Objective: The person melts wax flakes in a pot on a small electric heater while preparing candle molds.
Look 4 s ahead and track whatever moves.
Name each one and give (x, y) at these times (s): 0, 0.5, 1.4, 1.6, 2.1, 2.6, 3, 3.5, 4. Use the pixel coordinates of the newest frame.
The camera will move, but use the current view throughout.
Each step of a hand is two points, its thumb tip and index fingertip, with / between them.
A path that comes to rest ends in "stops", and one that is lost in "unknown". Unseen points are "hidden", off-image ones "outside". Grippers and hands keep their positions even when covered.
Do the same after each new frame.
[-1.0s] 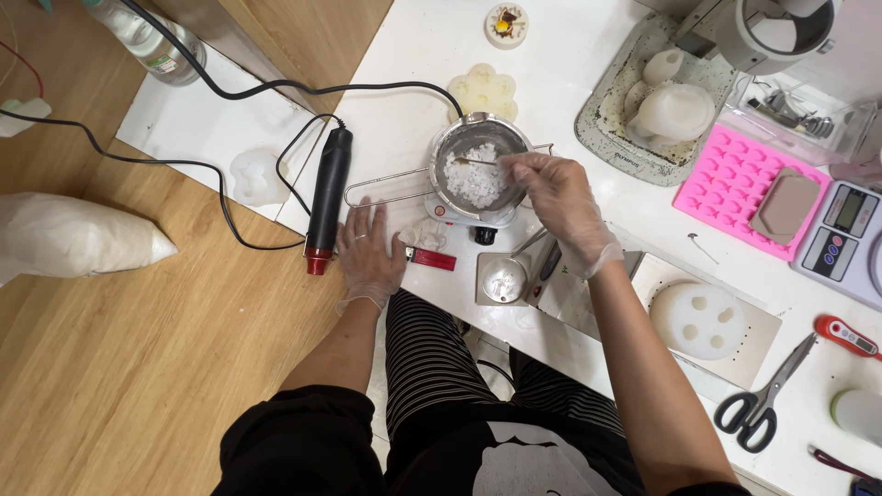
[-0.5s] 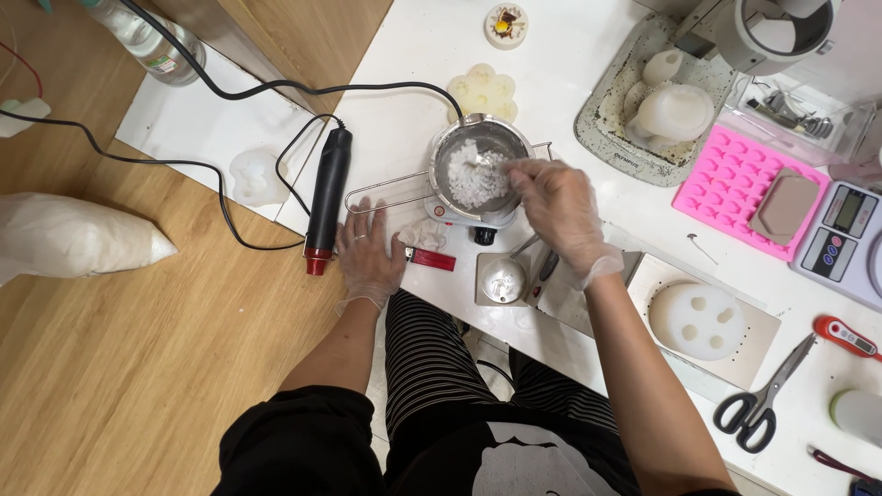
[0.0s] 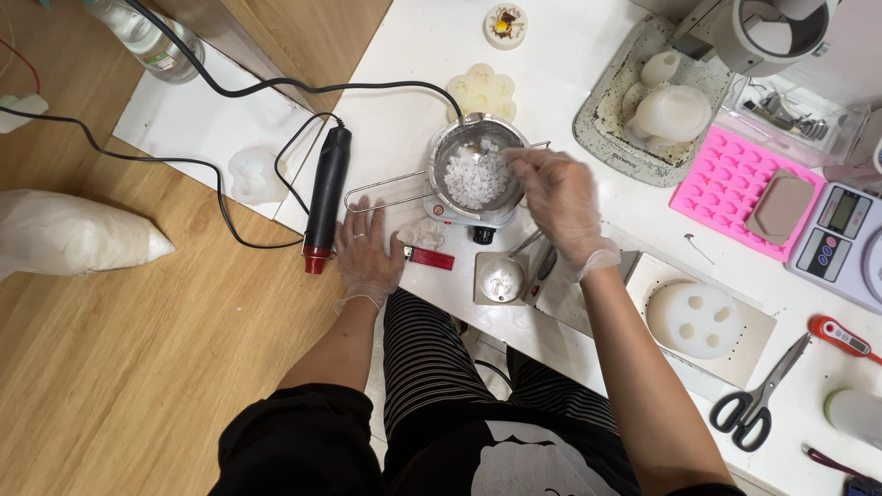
small metal stirring spoon: (499, 153) (506, 155) (522, 167) (491, 165) (477, 177) (481, 174) (494, 158) (492, 169) (499, 181)
right hand: (517, 165)/(509, 164) (527, 159)/(519, 160) (534, 162)/(526, 168) (513, 169)/(504, 171) (512, 174)/(503, 181) (514, 167)/(505, 167) (518, 166)/(509, 161) (516, 175)/(505, 170) (520, 181)/(511, 175)

